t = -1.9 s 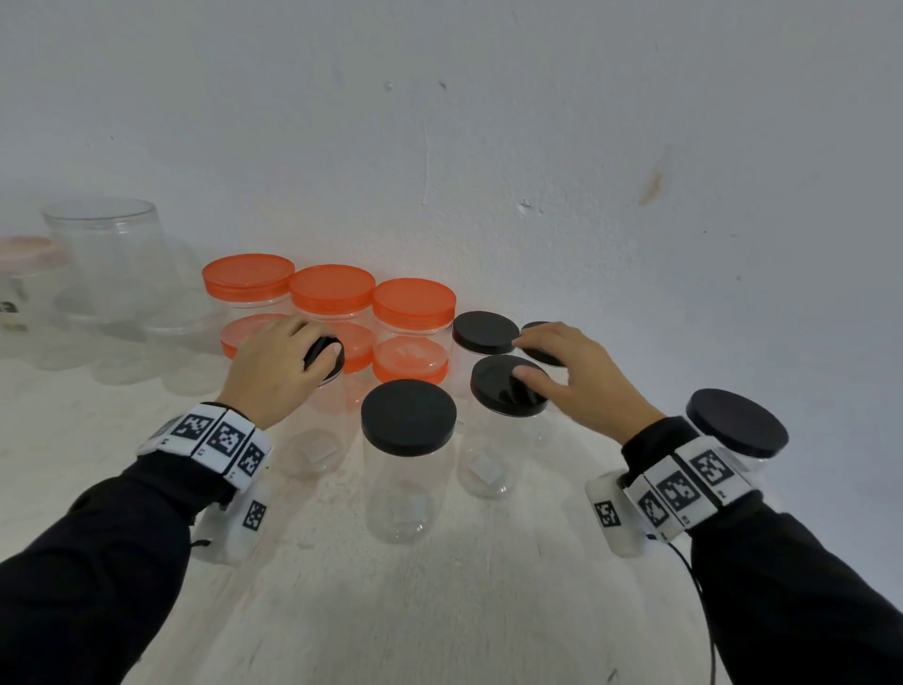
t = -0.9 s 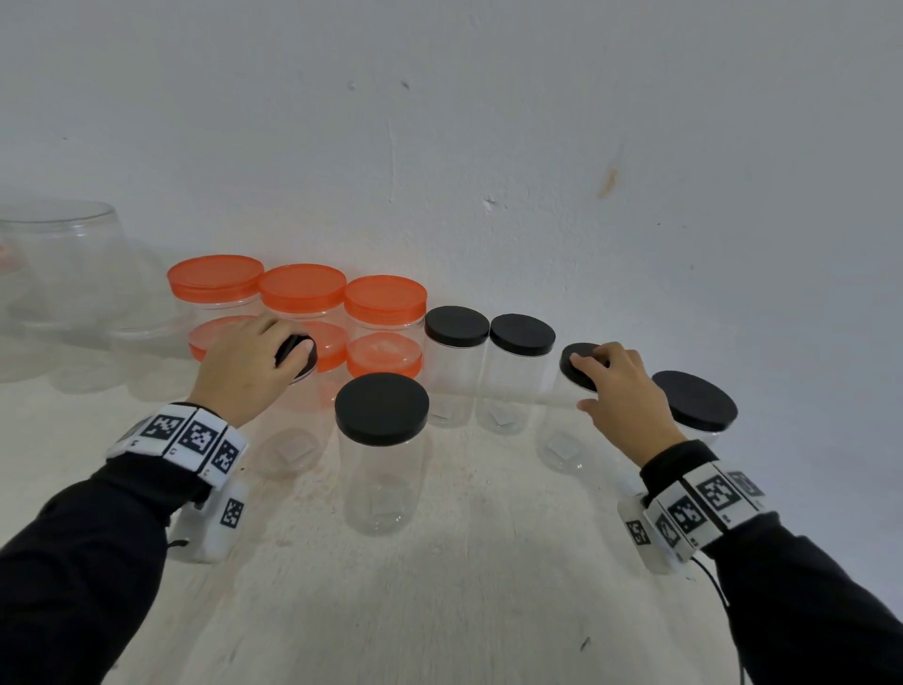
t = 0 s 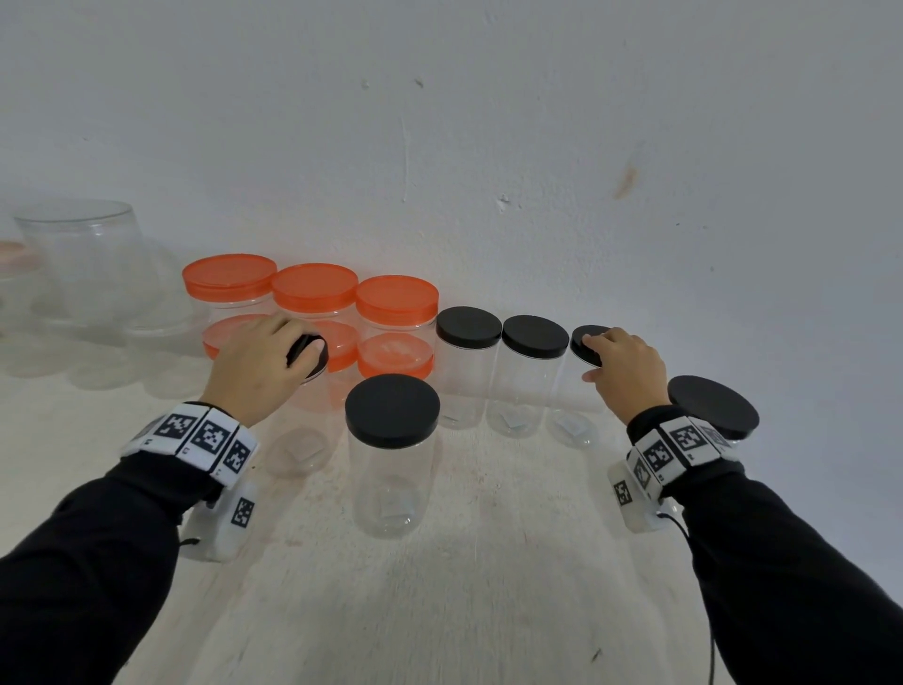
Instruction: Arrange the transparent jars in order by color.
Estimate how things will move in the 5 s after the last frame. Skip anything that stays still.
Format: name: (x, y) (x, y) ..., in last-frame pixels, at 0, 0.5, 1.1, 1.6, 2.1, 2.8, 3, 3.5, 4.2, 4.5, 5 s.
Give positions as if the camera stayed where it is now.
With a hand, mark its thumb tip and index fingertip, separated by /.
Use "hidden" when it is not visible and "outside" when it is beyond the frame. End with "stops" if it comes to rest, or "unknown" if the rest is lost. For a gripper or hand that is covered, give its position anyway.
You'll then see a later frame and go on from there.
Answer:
clear jar with black lid: (583, 386) (580, 385) (603, 367) stops
clear jar with black lid: (298, 410) (298, 410) (295, 410) (357, 434) (454, 437) (464, 413) stops
clear jar with black lid: (392, 455) (392, 455) (388, 459) (486, 452) (565, 458) (549, 443) (550, 441) (535, 424) stops
left hand: (318, 341)/(316, 336) (319, 341)/(314, 337) (315, 411)/(316, 330) (371, 436)/(390, 349) (466, 442)/(487, 365) (460, 424)/(477, 366) (461, 423)/(478, 363) (464, 421)/(481, 361) (463, 420)/(481, 360) (490, 423)/(490, 324) (479, 424)/(486, 324)
right hand: (590, 372)/(589, 341) (583, 373)/(587, 338) (364, 478)/(357, 373) (473, 460)/(463, 379) (558, 462)/(551, 381) (558, 489)/(551, 411) (556, 482)/(551, 407) (533, 426)/(539, 365) (527, 439)/(536, 378) (526, 445)/(539, 336) (530, 442)/(527, 340)

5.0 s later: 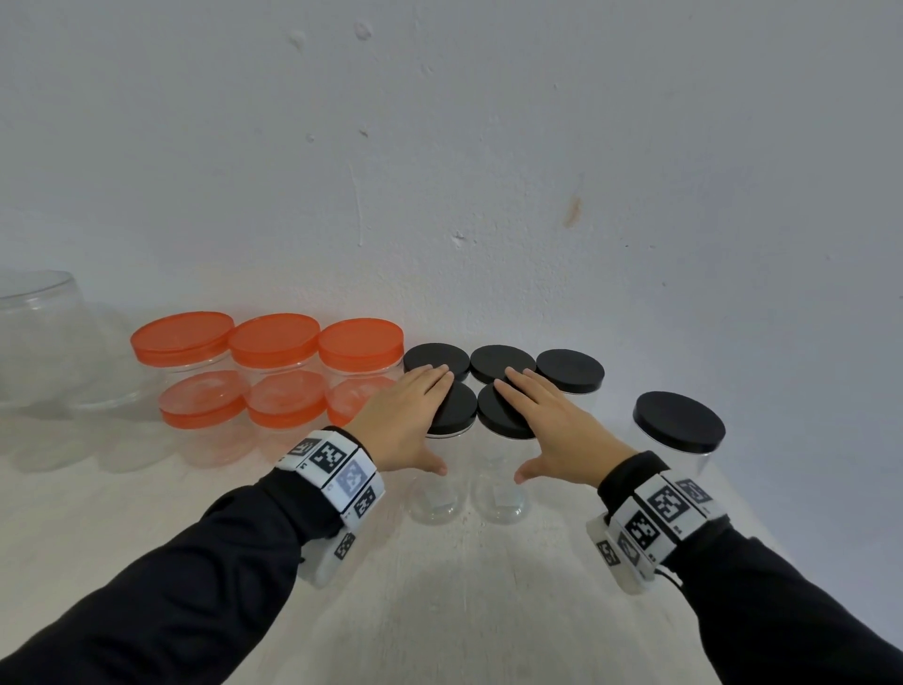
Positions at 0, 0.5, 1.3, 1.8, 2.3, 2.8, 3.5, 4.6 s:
clear jar with black lid: (670, 453) (670, 453) (603, 471) (588, 467) (591, 469) (593, 472) (609, 470) (609, 470)
left hand: (455, 464)/(452, 361) (457, 464)/(453, 361) (459, 465)/(453, 361) (459, 466)/(452, 362) (451, 453)/(385, 366) (452, 473)/(422, 418) (453, 462)/(405, 391) (469, 461)/(450, 359)
right hand: (509, 477)/(495, 373) (528, 474)/(529, 363) (595, 453)/(607, 400) (584, 450)/(593, 392) (580, 461)/(630, 403) (578, 460)/(609, 425) (577, 460)/(635, 382) (563, 473)/(565, 368)

